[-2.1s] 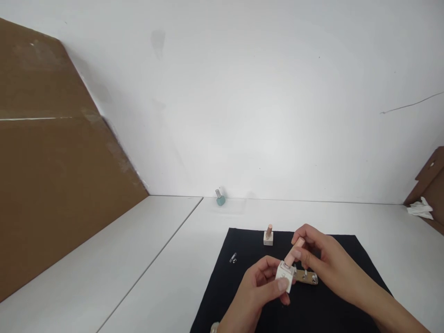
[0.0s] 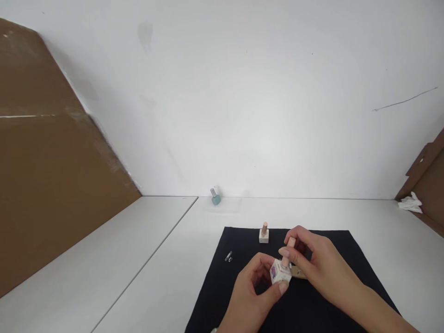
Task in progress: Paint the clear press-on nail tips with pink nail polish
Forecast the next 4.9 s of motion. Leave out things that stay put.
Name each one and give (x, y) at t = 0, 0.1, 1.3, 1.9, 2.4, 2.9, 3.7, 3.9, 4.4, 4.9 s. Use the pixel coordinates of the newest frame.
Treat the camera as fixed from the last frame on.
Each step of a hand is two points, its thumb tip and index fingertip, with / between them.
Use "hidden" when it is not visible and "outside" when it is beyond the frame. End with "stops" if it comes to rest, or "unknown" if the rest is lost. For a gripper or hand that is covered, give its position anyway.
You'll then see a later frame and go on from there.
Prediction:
right hand: (280, 247)/(287, 253) (280, 246)/(288, 254) (280, 246)/(285, 252) (279, 243)/(286, 251) (279, 242)/(288, 253) (280, 239)/(286, 249) (283, 238)/(281, 242) (278, 242)/(282, 248) (280, 244)/(280, 249) (279, 247)/(282, 254)

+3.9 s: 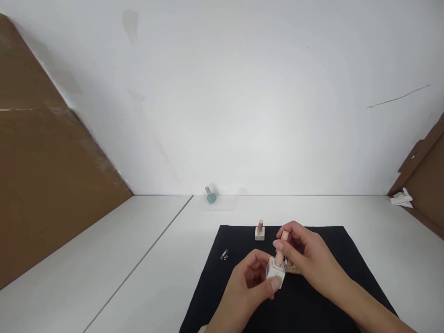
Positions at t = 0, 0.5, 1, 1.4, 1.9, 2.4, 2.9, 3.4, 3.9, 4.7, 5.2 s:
white square nail polish bottle: (275, 273) (277, 270) (279, 271) (283, 279) (274, 273) (280, 276) (278, 275) (273, 268) (322, 257) (329, 234) (331, 236)
pink polish cap with brush: (282, 248) (280, 248) (281, 250) (282, 251) (282, 247) (284, 252) (284, 247) (302, 226) outside outside (440, 201)
left hand: (284, 277)/(277, 270) (282, 276)/(276, 267) (285, 279)/(278, 269) (287, 285)/(281, 275) (283, 278)/(277, 267) (288, 285)/(281, 273) (287, 282)/(279, 270) (282, 275)/(274, 259) (303, 264)/(296, 251) (326, 233)/(323, 220) unknown
right hand: (273, 240)/(277, 245) (274, 242)/(275, 246) (274, 244)/(277, 251) (272, 243)/(280, 250) (275, 239)/(277, 245) (273, 245)/(282, 251) (275, 237)/(283, 244) (300, 211)/(300, 220) outside outside outside/(438, 186)

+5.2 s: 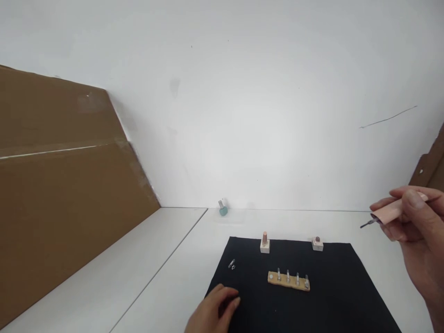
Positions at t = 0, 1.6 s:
pink polish cap with brush: (391, 212) (325, 229)
clear press-on nail tip: (232, 265) (274, 268)
right hand: (398, 192)/(393, 200) (325, 219)/(322, 221)

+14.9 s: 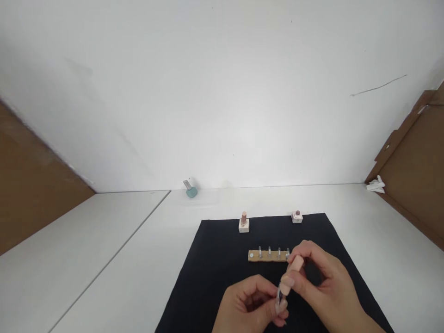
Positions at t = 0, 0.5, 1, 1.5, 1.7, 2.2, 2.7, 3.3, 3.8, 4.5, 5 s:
pink polish cap with brush: (291, 277) (295, 264) (299, 258) (299, 267) (290, 281) (294, 271) (300, 290) (289, 299) (288, 299) (290, 305) (293, 304)
clear press-on nail tip: (278, 298) (280, 297) (281, 296) (282, 295) (282, 302) (286, 304) (278, 294) (267, 282) (267, 282) (267, 288) (270, 289)
right hand: (282, 266)/(291, 271) (287, 253)/(296, 261) (289, 252)/(298, 260) (287, 257)/(299, 267) (279, 270)/(294, 279) (283, 261)/(296, 270) (284, 262)/(278, 269) (273, 280)/(270, 283) (273, 283)/(273, 292) (271, 284)/(274, 295) (273, 280)/(279, 295)

